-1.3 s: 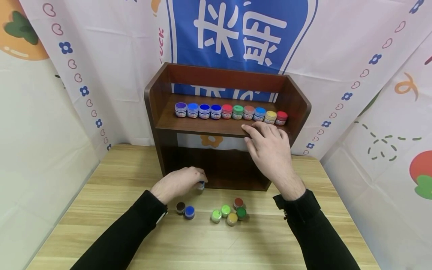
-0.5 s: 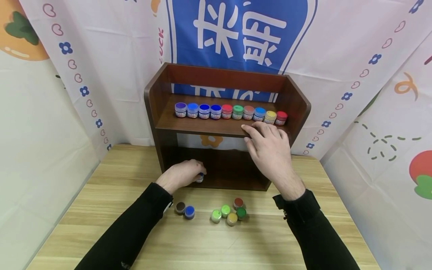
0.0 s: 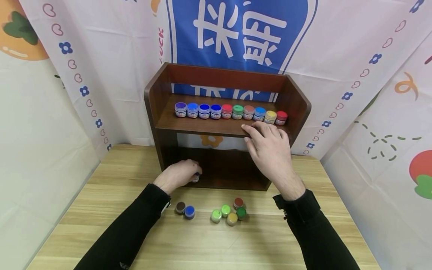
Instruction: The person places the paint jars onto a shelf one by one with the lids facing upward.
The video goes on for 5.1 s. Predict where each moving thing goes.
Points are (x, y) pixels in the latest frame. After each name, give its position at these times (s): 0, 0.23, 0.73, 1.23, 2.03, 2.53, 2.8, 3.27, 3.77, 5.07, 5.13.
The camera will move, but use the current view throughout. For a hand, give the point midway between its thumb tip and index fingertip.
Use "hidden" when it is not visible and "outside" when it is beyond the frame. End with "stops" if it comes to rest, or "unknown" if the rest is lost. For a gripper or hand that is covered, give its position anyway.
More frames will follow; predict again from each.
small paint jar with dark brown lid: (180, 208) (180, 208) (180, 208) (180, 208) (180, 208) (180, 208) (180, 208) (181, 208) (181, 207) (186, 193) (186, 192)
left hand: (193, 176) (192, 176) (191, 177) (191, 177) (189, 185) (186, 196) (184, 200) (180, 207) (178, 208) (184, 194) (184, 193)

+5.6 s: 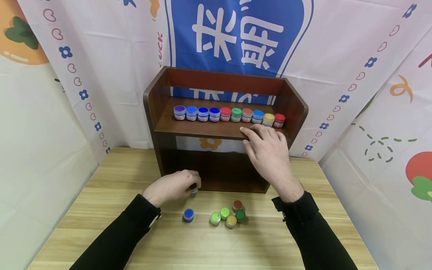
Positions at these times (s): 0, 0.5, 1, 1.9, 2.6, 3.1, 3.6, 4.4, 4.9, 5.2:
small paint jar with dark brown lid: (193, 188) (200, 183) stops
left hand: (190, 190) (196, 184) (198, 182) (196, 184) (197, 182) (199, 174) (201, 158) (193, 130) stops

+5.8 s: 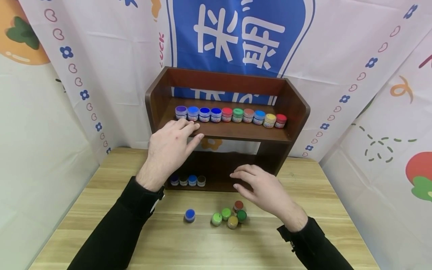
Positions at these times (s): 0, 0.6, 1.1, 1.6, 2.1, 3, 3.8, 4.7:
small paint jar with reddish-brown lid: (238, 206) (238, 206) (239, 205) (240, 203) (240, 203) (244, 183) stops
right hand: (227, 181) (228, 199) (230, 206) (230, 204) (229, 204) (235, 183) (237, 179) (236, 191)

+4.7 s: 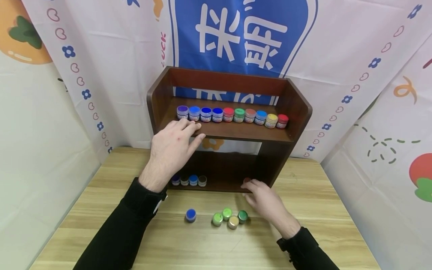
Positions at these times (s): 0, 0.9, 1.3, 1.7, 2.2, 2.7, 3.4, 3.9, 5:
small paint jar with dark green lid: (242, 217) (242, 217) (243, 217) (242, 211) (241, 197) (239, 186) (240, 182) stops
right hand: (237, 191) (234, 216) (235, 218) (236, 212) (233, 198) (231, 185) (232, 181) (235, 181) (228, 201)

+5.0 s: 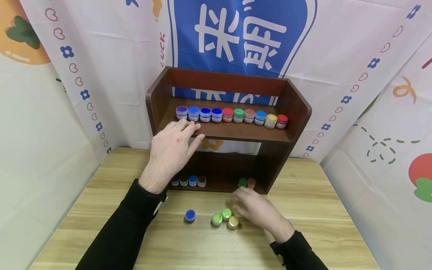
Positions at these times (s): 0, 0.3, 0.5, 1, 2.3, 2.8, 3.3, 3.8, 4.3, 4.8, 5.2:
small paint jar with yellow lid: (233, 223) (233, 223) (233, 223) (234, 221) (236, 187) (235, 180) (235, 178) (237, 181) stops
right hand: (227, 201) (225, 209) (224, 215) (226, 220) (226, 186) (226, 179) (227, 177) (229, 180) (228, 180) (223, 192) (222, 203)

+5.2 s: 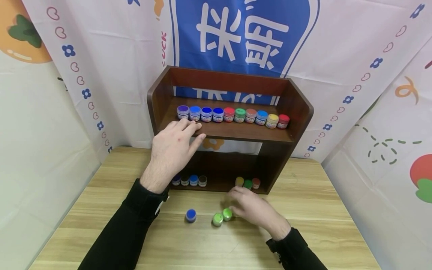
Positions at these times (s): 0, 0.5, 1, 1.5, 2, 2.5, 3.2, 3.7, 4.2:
small paint jar with light green lid: (227, 214) (228, 214) (227, 214) (228, 202) (230, 187) (231, 181) (233, 183) (233, 183) hidden
right hand: (222, 203) (218, 214) (219, 214) (219, 202) (220, 187) (223, 180) (225, 182) (223, 182) (219, 191)

